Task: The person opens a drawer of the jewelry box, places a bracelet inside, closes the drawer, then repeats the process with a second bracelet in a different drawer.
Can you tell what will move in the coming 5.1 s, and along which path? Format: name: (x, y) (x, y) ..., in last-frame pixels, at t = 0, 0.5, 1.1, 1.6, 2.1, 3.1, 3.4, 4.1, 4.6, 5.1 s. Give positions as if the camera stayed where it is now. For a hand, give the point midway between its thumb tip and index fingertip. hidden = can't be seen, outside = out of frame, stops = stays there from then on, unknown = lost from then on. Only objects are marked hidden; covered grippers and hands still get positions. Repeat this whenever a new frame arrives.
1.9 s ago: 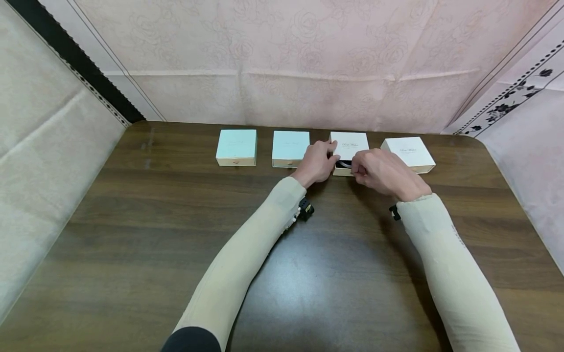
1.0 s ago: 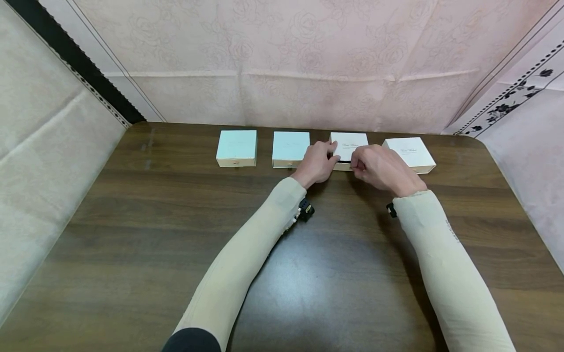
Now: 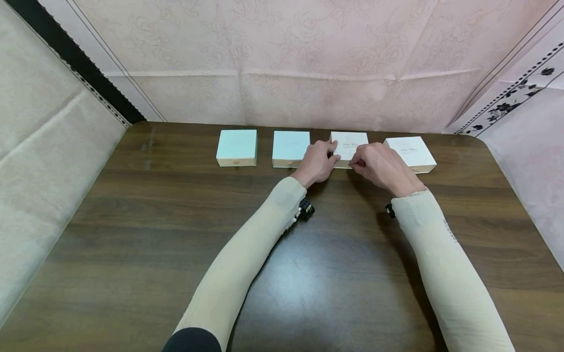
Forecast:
left hand: (338, 148) (338, 149) (346, 142) (371, 140) (383, 145) (401, 157) (400, 158) (396, 161) (396, 160) (394, 166)
right hand: (354, 169) (353, 171) (372, 172) (396, 170) (410, 168) (418, 175) stops

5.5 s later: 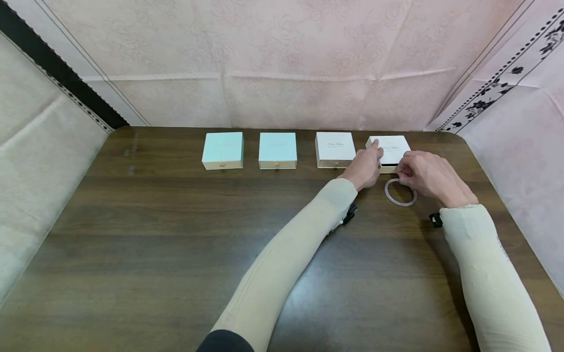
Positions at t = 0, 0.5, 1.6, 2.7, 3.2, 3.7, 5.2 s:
right hand: (400, 175) (402, 177) (404, 181) (404, 185) (405, 186) (406, 188) (408, 193)

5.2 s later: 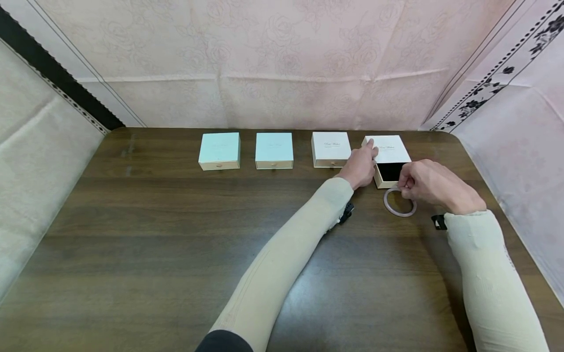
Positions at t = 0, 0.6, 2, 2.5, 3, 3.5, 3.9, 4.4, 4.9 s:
pale lilac bangle bracelet: (400, 201) (400, 201) (400, 201) (400, 201) (400, 201) (407, 209) (407, 209) (409, 213) (409, 215)
right hand: (403, 192) (402, 192) (407, 196) (409, 197) (409, 207) (415, 209) stops

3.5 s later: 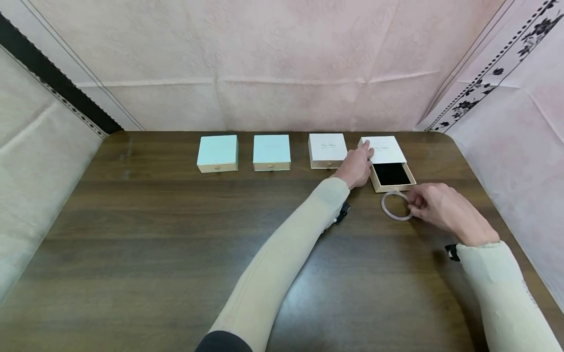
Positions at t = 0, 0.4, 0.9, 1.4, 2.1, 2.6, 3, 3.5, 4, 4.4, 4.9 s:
pale lilac bangle bracelet: (398, 205) (399, 206) (401, 210) (404, 212) (404, 211) (410, 205) (412, 200) (411, 191) (410, 184) (408, 180) (400, 177)
right hand: (410, 208) (409, 207) (409, 206) (413, 206) (412, 207) (417, 200) (419, 195) (417, 187) (416, 180) (413, 176) (407, 173)

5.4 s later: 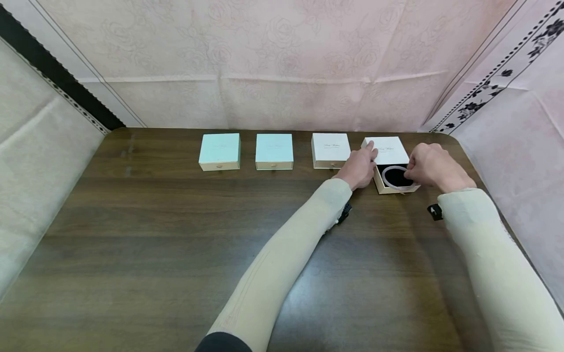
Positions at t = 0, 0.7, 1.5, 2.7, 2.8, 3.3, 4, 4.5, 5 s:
right hand: (406, 174) (406, 170) (405, 167) (407, 183) (407, 184) (410, 194) stops

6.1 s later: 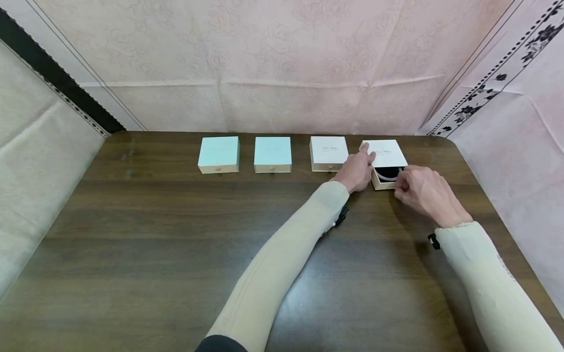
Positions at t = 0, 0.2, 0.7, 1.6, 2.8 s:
right hand: (401, 192) (399, 191) (398, 188) (396, 183) (391, 174)

